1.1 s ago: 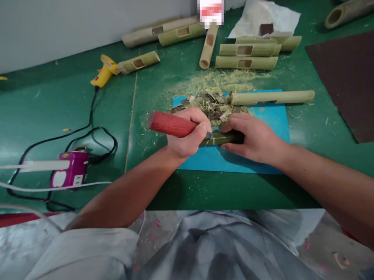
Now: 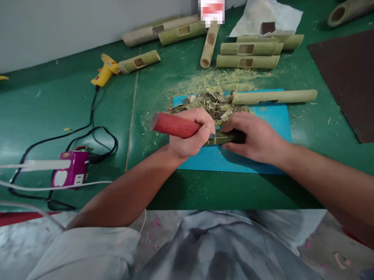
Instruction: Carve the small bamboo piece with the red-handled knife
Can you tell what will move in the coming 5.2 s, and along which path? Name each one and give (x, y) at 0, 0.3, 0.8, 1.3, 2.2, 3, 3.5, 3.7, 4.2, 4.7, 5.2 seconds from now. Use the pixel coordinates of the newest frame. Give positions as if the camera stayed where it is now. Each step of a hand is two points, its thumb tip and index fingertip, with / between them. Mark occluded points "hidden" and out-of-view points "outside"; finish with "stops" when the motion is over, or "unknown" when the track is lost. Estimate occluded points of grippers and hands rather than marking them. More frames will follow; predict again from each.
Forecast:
red-handled carving knife: (182, 128) (182, 125) (182, 125) (183, 127) (186, 128) (180, 124) (179, 127) (176, 128) (187, 130) (192, 128) (191, 126)
small dark green bamboo piece: (226, 138) (225, 138) (226, 137) (226, 137) (226, 138) (225, 138) (229, 138) (229, 137) (231, 132) (227, 143) (224, 145)
left hand: (215, 122)/(212, 134) (216, 123)/(212, 134) (217, 122)/(211, 134) (216, 122)/(215, 132) (222, 124)/(217, 136) (215, 118)/(212, 131) (210, 119)/(211, 128) (210, 118)/(212, 125) (217, 121)/(216, 126) (227, 124)/(219, 131) (228, 120)/(216, 132)
right hand: (225, 144)/(226, 138) (226, 144)/(226, 138) (226, 144)/(226, 138) (225, 144)/(225, 138) (226, 144)/(226, 139) (225, 144)/(226, 138) (231, 144)/(228, 134) (234, 144)/(231, 135) (232, 137)/(230, 132) (227, 147)/(228, 145) (224, 149)/(226, 147)

